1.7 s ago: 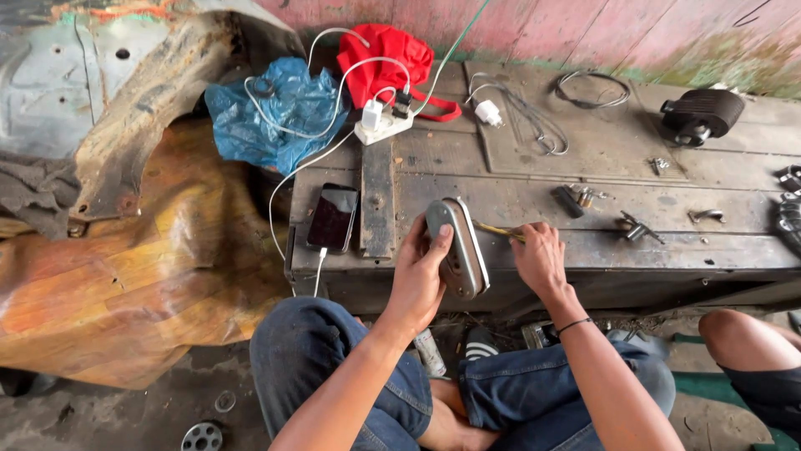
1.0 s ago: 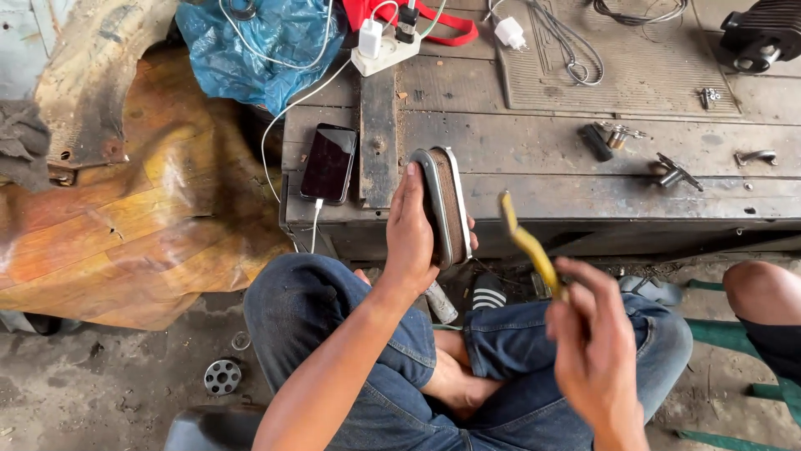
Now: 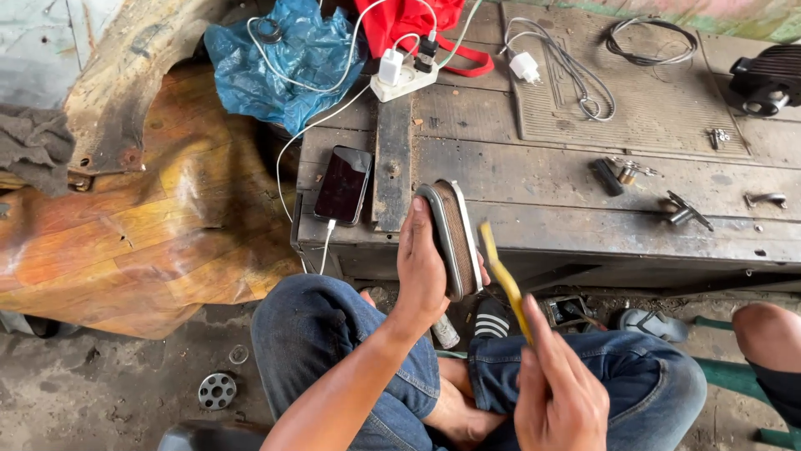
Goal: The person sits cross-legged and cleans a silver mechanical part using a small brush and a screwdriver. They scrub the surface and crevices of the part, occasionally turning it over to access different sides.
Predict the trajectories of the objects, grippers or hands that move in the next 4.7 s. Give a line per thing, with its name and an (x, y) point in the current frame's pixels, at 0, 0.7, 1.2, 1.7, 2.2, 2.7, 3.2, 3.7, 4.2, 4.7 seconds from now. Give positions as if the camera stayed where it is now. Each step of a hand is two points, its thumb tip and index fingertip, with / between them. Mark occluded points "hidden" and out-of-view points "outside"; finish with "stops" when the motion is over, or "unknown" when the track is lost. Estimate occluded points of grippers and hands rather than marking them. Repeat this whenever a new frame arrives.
silver oval air filter: (452, 239) (459, 249) (455, 248) (452, 246) (450, 245) (448, 241) (453, 247) (454, 244) (467, 246) (477, 256)
small yellow-handled brush: (508, 286) (505, 266) (494, 294) (497, 289) (492, 291) (485, 315) (486, 299) (484, 307) (514, 326) (527, 318)
left hand: (418, 202)/(450, 202) (427, 211)/(472, 225) (421, 213)/(457, 208) (419, 213)/(460, 212) (416, 213)/(448, 193) (414, 208)/(466, 194) (421, 214)/(468, 202) (462, 225)/(463, 207) (442, 201)/(495, 183) (452, 209)/(502, 192)
right hand: (532, 347)/(533, 302) (527, 326)/(528, 282) (520, 356)/(520, 314) (521, 354)/(522, 309) (519, 352)/(518, 312) (514, 367)/(511, 332) (511, 358)/(510, 319) (494, 343)/(493, 318) (512, 362)/(503, 339) (542, 360)/(524, 343)

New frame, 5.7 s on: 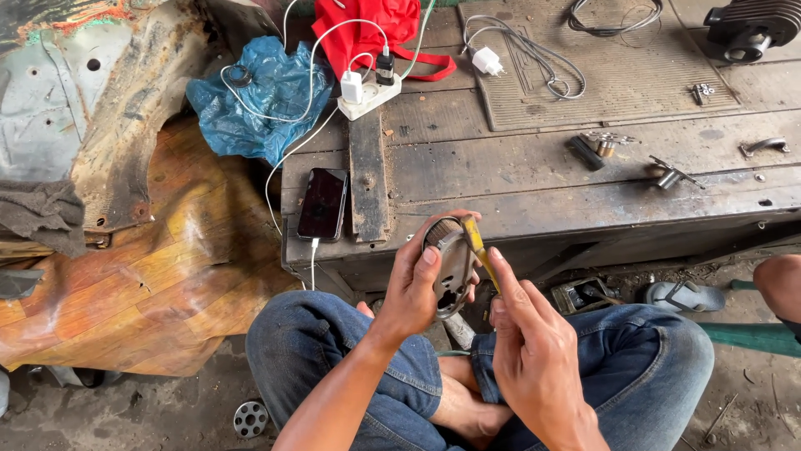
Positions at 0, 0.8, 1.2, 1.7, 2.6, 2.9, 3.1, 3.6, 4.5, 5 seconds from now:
silver oval air filter: (449, 266) (442, 271) (442, 274) (440, 275) (442, 277) (441, 276) (438, 276) (441, 277) (442, 282) (427, 275)
small yellow-handled brush: (487, 264) (474, 274) (462, 278) (463, 276) (460, 255) (436, 269) (434, 267) (455, 254) (446, 267) (473, 264)
left hand: (436, 246)/(471, 219) (415, 241)/(466, 219) (418, 247)/(466, 223) (414, 253)/(453, 230) (416, 257)/(444, 224) (412, 255)/(448, 234) (411, 256)/(446, 233) (412, 258)/(433, 219) (420, 276)/(454, 244) (389, 242)/(437, 222)
right hand: (505, 304)/(497, 255) (495, 317)/(486, 268) (480, 323)/(471, 270) (481, 325)/(474, 273) (479, 308)/(475, 250) (460, 321)/(451, 263) (459, 322)/(448, 264) (474, 310)/(469, 252) (471, 325)/(464, 265) (499, 316)/(489, 261)

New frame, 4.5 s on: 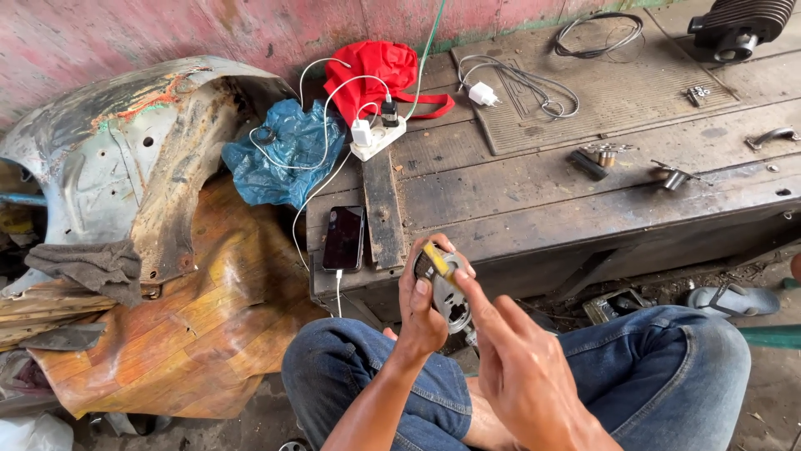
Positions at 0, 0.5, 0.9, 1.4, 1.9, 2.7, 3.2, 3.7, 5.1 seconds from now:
silver oval air filter: (446, 288) (437, 287) (437, 286) (432, 279) (449, 282) (548, 407) (573, 444) outside outside
small yellow-handled brush: (449, 276) (473, 271) (472, 246) (467, 254) (542, 323) (653, 450) (627, 420) (592, 418) outside
left hand: (423, 282)/(455, 255) (399, 261)/(441, 239) (398, 260)/(441, 244) (395, 250)/(434, 235) (436, 248)/(443, 223) (559, 361)/(542, 323) (559, 398)/(557, 346) outside/(586, 390) outside
right hand: (479, 327)/(465, 272) (503, 316)/(486, 266) (495, 290)/(484, 238) (491, 299)/(479, 244) (548, 349)/(536, 311) outside/(652, 411) outside/(642, 425) outside/(607, 433) outside

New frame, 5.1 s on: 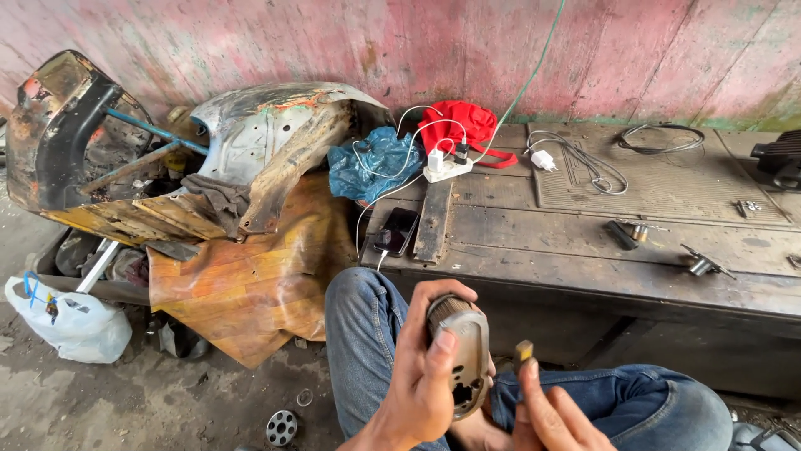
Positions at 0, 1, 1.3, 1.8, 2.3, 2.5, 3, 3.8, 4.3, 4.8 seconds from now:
silver oval air filter: (461, 356) (467, 357) (456, 337) (456, 335) (464, 327) (479, 330) (466, 322) (475, 326) (477, 323) (503, 293)
small yellow-handled brush: (524, 360) (521, 351) (523, 347) (507, 330) (503, 318) (527, 299) (518, 310) (506, 304) (505, 292) (580, 305)
left hand: (452, 331)/(472, 300) (460, 328)/(478, 308) (446, 305)/(466, 289) (444, 305)/(464, 289) (450, 294)/(472, 288) (466, 290)/(488, 285) (447, 286)/(475, 276) (452, 285)/(484, 286) (455, 280)/(487, 283) (499, 254)/(493, 262)
right hand: (540, 394)/(532, 360) (544, 392)/(522, 378) (532, 381)/(525, 353) (521, 373)/(511, 335) (516, 366)/(507, 323) (542, 341)/(527, 306) (532, 352)/(522, 316) (519, 353)/(506, 309) (514, 345)/(509, 296) (587, 320)/(584, 285)

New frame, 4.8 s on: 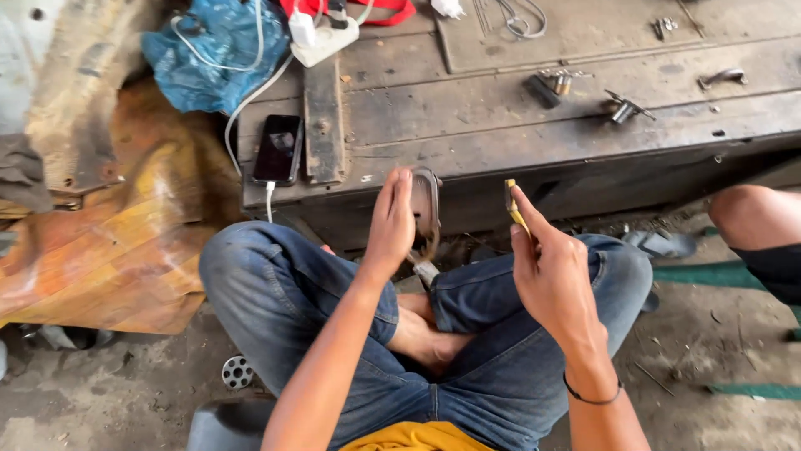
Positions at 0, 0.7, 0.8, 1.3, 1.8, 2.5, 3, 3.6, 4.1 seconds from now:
silver oval air filter: (424, 215) (425, 156) (425, 149) (421, 146) (422, 152) stops
small yellow-handled brush: (517, 215) (498, 213) (496, 208) (462, 166) (479, 159) (481, 141) (477, 146) (475, 152) (471, 153)
left hand: (410, 172)/(406, 175) (417, 133)/(411, 128) (427, 143)/(402, 124) (438, 171)/(406, 134) (430, 175)/(409, 145) stops
right hand: (526, 233)/(518, 190) (500, 219)/(494, 192) (498, 215)/(492, 188) (466, 179)/(462, 150) (467, 157)/(477, 164) (454, 152)/(461, 154) (446, 158)/(454, 159) stops

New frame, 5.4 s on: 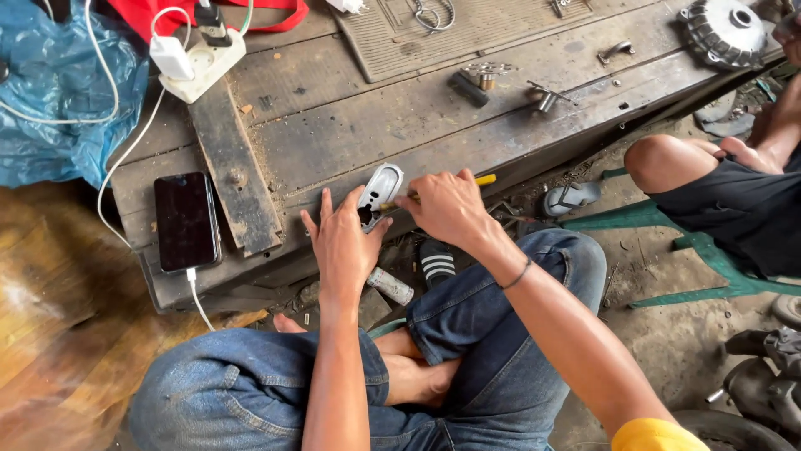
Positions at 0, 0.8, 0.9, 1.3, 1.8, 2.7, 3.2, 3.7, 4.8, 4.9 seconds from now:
small yellow-handled brush: (438, 193) (552, 403) (630, 396) (616, 383) (663, 364) (712, 384) (563, 369) (439, 181) (433, 198) (426, 206)
right hand: (402, 200)/(413, 205) (516, 385)/(521, 446) (497, 384)/(502, 445) (493, 398)/(496, 443) (527, 337)/(540, 383) (501, 377)/(542, 423) (490, 334)/(502, 393) (438, 192)/(431, 172) (415, 195)/(415, 198) (403, 203)/(404, 203)

